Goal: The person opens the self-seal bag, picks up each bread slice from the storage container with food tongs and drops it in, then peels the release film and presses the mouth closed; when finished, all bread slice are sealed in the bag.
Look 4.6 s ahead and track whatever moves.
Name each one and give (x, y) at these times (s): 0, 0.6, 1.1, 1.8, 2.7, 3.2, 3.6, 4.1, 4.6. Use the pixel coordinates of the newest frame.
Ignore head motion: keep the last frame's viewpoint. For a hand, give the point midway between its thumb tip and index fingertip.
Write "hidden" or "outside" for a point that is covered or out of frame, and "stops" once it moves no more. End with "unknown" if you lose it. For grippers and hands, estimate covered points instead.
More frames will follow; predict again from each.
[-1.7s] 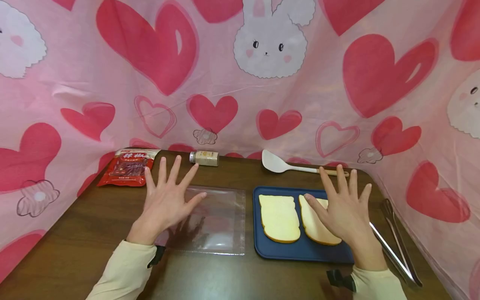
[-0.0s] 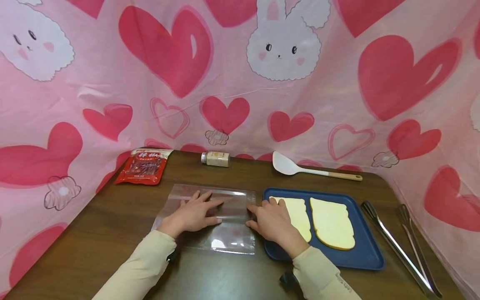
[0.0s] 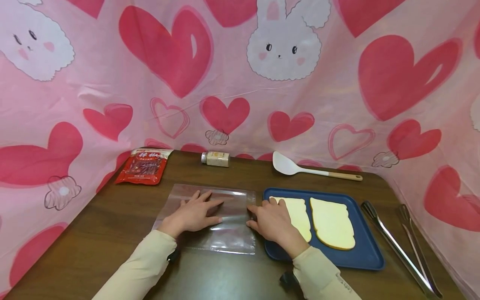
clear plastic self-seal bag: (209, 219) (209, 219) (208, 219) (209, 217) (208, 218) (208, 216) (210, 213) (209, 207) (213, 207)
left hand: (222, 212) (220, 210) (220, 210) (225, 215) (226, 212) (226, 209) (223, 202) (217, 189) (219, 198)

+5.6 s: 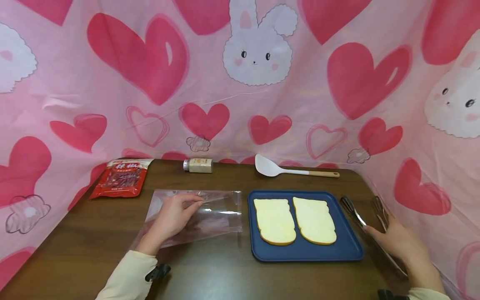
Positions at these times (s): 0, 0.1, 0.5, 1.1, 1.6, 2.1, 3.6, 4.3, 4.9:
metal food tongs: (377, 232) (377, 232) (377, 236) (350, 236) (304, 253) (294, 258) (294, 256) (294, 253) (292, 239)
white bread slice: (275, 221) (275, 221) (275, 221) (275, 221) (275, 221) (275, 221) (275, 221) (274, 214) (260, 212)
right hand: (379, 220) (380, 229) (379, 234) (348, 225) (303, 255) (294, 260) (296, 256) (296, 257) (302, 247)

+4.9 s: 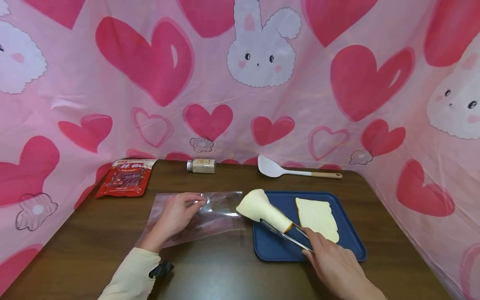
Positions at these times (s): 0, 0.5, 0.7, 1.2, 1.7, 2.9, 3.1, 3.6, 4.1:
metal food tongs: (295, 237) (287, 235) (284, 232) (273, 227) (261, 224) (244, 222) (243, 222) (241, 219) (237, 220)
white bread slice: (263, 211) (251, 217) (246, 217) (235, 218) (223, 219) (207, 221) (207, 221) (206, 217) (201, 217)
left hand: (203, 204) (204, 205) (205, 206) (206, 206) (211, 207) (209, 202) (208, 200) (211, 205) (214, 208)
right hand: (304, 247) (294, 242) (291, 238) (280, 232) (267, 228) (249, 224) (248, 225) (245, 222) (241, 222)

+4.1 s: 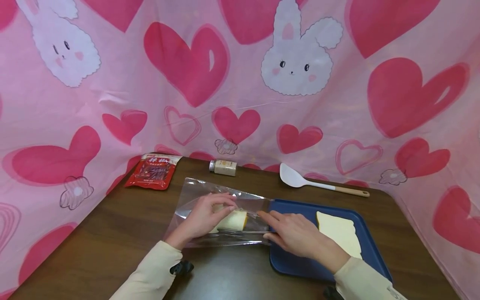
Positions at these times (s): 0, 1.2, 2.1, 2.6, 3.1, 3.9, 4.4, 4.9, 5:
metal food tongs: (257, 226) (259, 229) (254, 227) (254, 226) (253, 226) (246, 225) (243, 223) stops
white bread slice: (221, 218) (223, 223) (219, 217) (219, 216) (216, 213) (206, 214) stops
right hand: (260, 229) (263, 234) (259, 231) (259, 230) (257, 231) (253, 233) (246, 225) (246, 221) (245, 221)

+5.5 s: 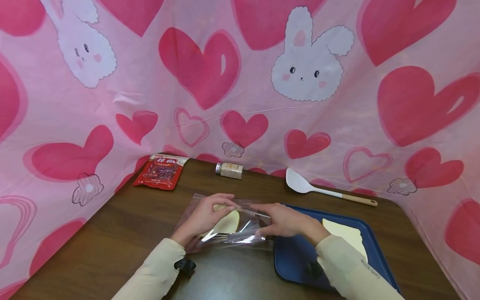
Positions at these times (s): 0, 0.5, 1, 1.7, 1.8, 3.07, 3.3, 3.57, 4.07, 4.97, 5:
metal food tongs: (248, 223) (262, 225) (298, 227) (366, 263) (370, 269) (361, 282) (359, 283) (362, 283) (365, 283) stops
right hand: (253, 222) (266, 225) (303, 229) (375, 273) (381, 283) outside outside outside outside stops

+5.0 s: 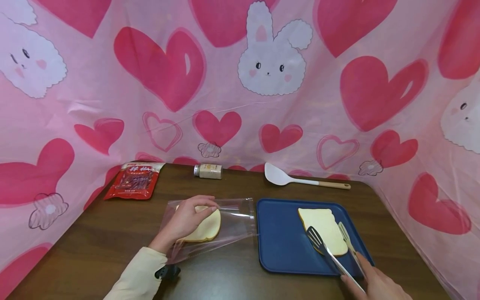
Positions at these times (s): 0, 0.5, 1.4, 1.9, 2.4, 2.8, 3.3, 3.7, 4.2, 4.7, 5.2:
metal food tongs: (346, 261) (345, 262) (337, 247) (304, 231) (294, 228) (287, 225) (281, 225) (271, 224) (258, 222) (247, 221) (244, 219)
white bread slice: (323, 231) (321, 228) (305, 215) (266, 217) (254, 222) (248, 222) (242, 223) (233, 224) (221, 224) (211, 224) (209, 223)
right hand: (353, 277) (350, 278) (347, 258) (314, 238) (301, 233) (294, 230) (286, 228) (277, 226) (264, 224) (252, 221) (250, 221)

